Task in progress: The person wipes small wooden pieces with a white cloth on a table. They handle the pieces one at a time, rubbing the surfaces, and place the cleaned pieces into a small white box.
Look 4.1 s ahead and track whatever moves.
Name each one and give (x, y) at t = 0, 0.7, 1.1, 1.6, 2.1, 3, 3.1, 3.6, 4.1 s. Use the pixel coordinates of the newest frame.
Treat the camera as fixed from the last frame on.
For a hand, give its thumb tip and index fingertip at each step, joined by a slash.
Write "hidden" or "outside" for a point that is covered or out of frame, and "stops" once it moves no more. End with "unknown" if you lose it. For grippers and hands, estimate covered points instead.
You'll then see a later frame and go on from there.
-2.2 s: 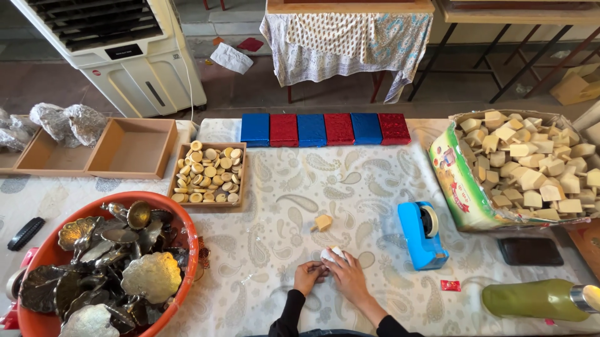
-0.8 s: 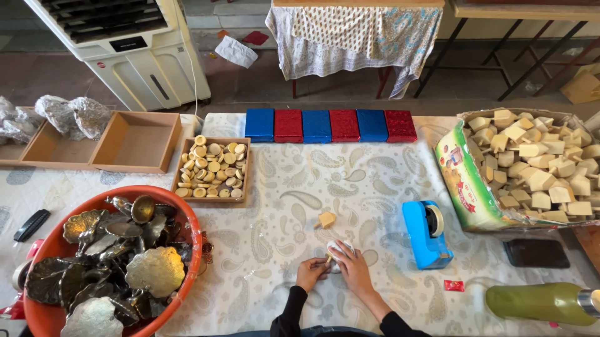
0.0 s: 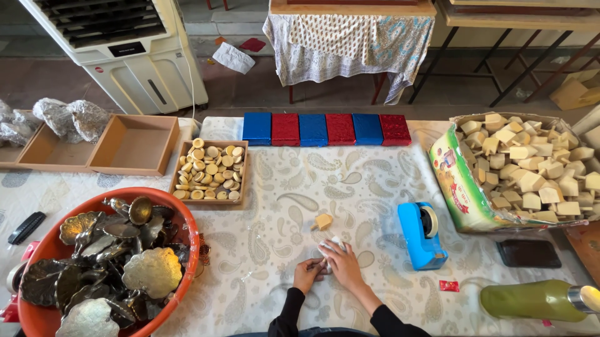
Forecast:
small white cloth: (330, 246) (332, 247) (336, 250) (333, 251) (349, 249) (329, 244) (330, 244) (341, 252) (332, 254)
right hand: (328, 256)/(319, 245) (330, 245)/(322, 237) (336, 262)/(328, 249) (329, 266)/(324, 251) (352, 263)/(345, 250) (333, 246)/(326, 238) (334, 246)/(327, 236) (336, 251)/(335, 246) (333, 256)/(326, 246)

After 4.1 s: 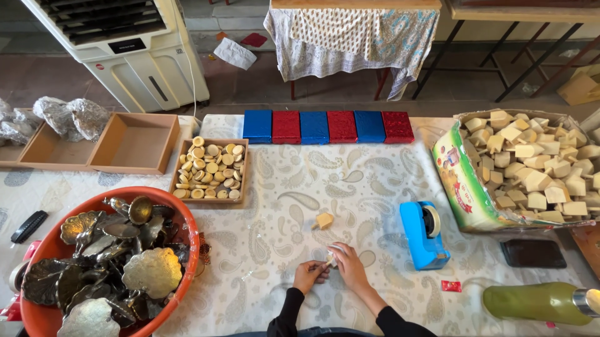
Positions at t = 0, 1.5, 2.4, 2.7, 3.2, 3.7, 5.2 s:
small white cloth: (334, 255) (349, 255) (335, 271) (338, 265) (335, 259) (330, 259) (330, 246)
left hand: (325, 264)/(327, 264) (329, 266)/(329, 261) (322, 262)/(323, 252) (324, 263)/(326, 263) (324, 264)/(326, 264) (324, 265)/(325, 262) (324, 263)/(328, 269)
right hand: (335, 257)/(328, 246) (341, 253)/(347, 248) (338, 279)/(330, 256) (342, 268)/(334, 255) (332, 260)/(327, 249) (331, 266)/(326, 250) (330, 245)/(325, 237)

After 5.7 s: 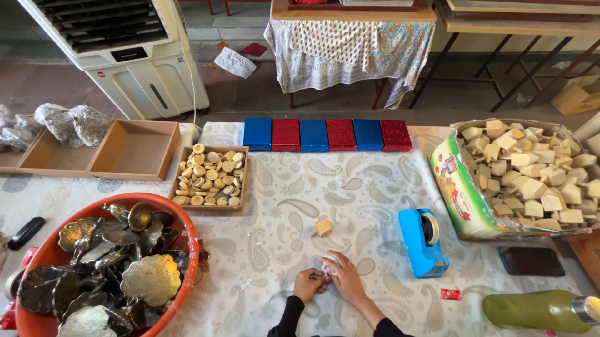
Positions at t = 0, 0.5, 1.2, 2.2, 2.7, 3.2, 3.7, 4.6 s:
small white cloth: (329, 265) (327, 262) (326, 266) (334, 249) (347, 264) (330, 260) (329, 261) (354, 266)
left hand: (328, 277)/(326, 276) (320, 267)/(326, 275) (322, 271)/(325, 277) (325, 271)/(329, 279) (322, 268)/(324, 271) (323, 272)/(326, 271) (323, 271)/(323, 270) (319, 268)/(320, 269)
right hand: (328, 269)/(322, 258) (326, 269)/(325, 255) (326, 272)/(322, 259) (339, 254)/(332, 240) (346, 275)/(340, 262) (335, 261)/(330, 250) (329, 272)/(323, 258) (355, 280)/(347, 264)

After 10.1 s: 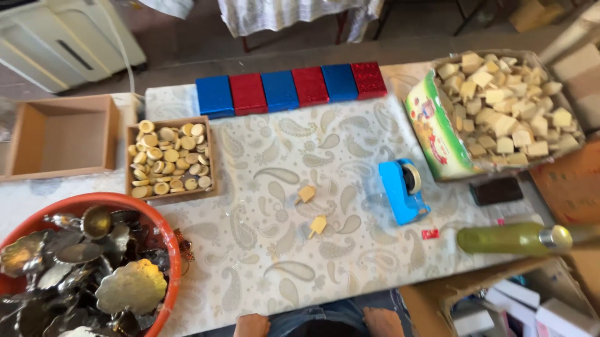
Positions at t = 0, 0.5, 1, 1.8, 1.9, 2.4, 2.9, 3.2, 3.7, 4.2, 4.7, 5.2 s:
small white cloth: hidden hidden hidden (341, 230) (332, 223) (319, 219) (321, 213) (316, 223) (328, 208) (320, 221) (326, 222) (320, 219)

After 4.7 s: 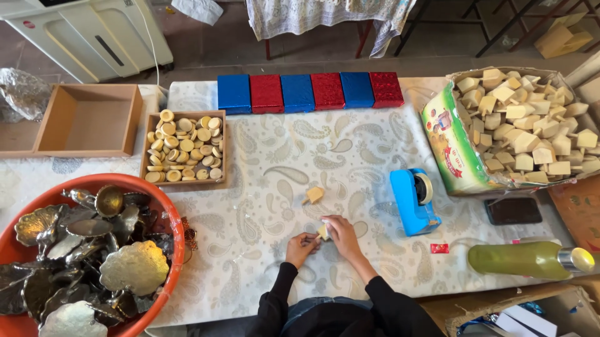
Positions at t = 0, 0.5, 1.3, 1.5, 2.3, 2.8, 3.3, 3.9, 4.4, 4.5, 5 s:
small wooden spinning top: (324, 231) (323, 237) (324, 236) (325, 236) (328, 232) (281, 204) (301, 186) (295, 187) stops
small wooden spinning top: (315, 194) (315, 194) (315, 194) (315, 194) (315, 194) (315, 194) (315, 194) (314, 196) (323, 229) hidden hidden
small white cloth: (330, 227) (324, 225) (318, 237) (322, 226) (333, 215) (349, 224) (348, 225) (348, 224) (326, 233) (324, 231) (315, 234)
left hand: (318, 239)/(318, 236) (318, 241)/(319, 238) (315, 234)/(317, 241) (315, 236)/(319, 239) (321, 242)/(319, 239) (282, 216)/(280, 215) (302, 203)/(304, 197) (305, 207)/(300, 198) (320, 240)/(318, 238) stops
right hand: (326, 226)/(321, 218) (321, 228)/(318, 224) (321, 236)/(319, 222) (322, 221)/(316, 214) (333, 211)/(329, 207) (351, 211)/(345, 211) (352, 212)/(346, 212) (351, 212)/(345, 212) (335, 229)/(330, 219) (328, 233)/(321, 222) (319, 229)/(316, 216)

